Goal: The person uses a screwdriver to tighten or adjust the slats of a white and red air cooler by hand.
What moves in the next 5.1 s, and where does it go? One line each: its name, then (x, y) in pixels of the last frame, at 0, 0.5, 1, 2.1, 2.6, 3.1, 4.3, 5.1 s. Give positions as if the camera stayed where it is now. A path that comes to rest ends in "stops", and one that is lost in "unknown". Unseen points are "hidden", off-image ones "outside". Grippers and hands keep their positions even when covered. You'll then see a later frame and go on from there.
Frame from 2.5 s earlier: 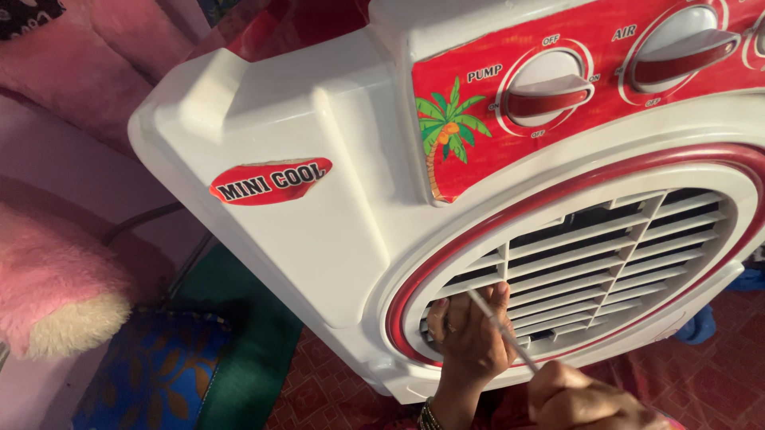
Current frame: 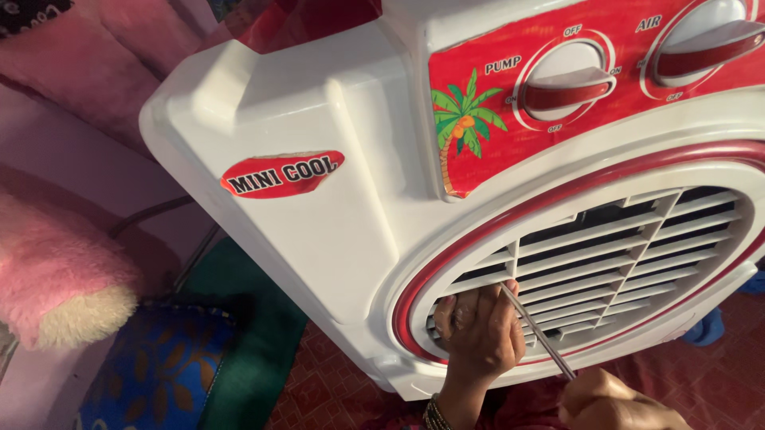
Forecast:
metal screwdriver: (541, 337) (534, 338) hidden (549, 339) (550, 339) (530, 330) (542, 318) (547, 324)

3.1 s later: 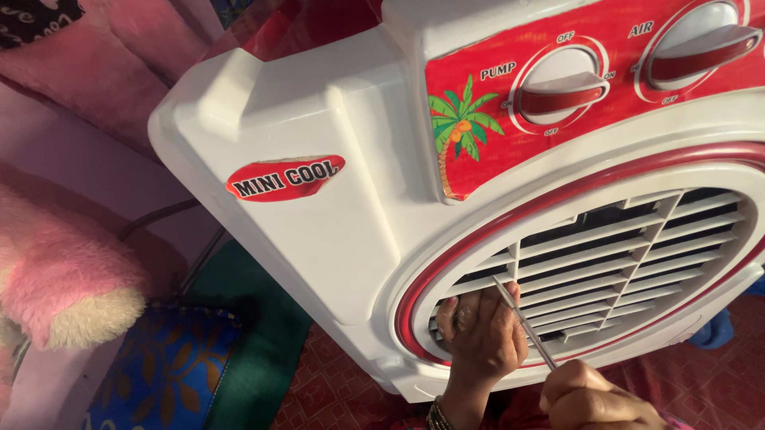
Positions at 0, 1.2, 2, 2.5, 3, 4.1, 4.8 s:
metal screwdriver: (530, 330) (541, 317) (546, 324) (552, 334) hidden (558, 314) (562, 318)

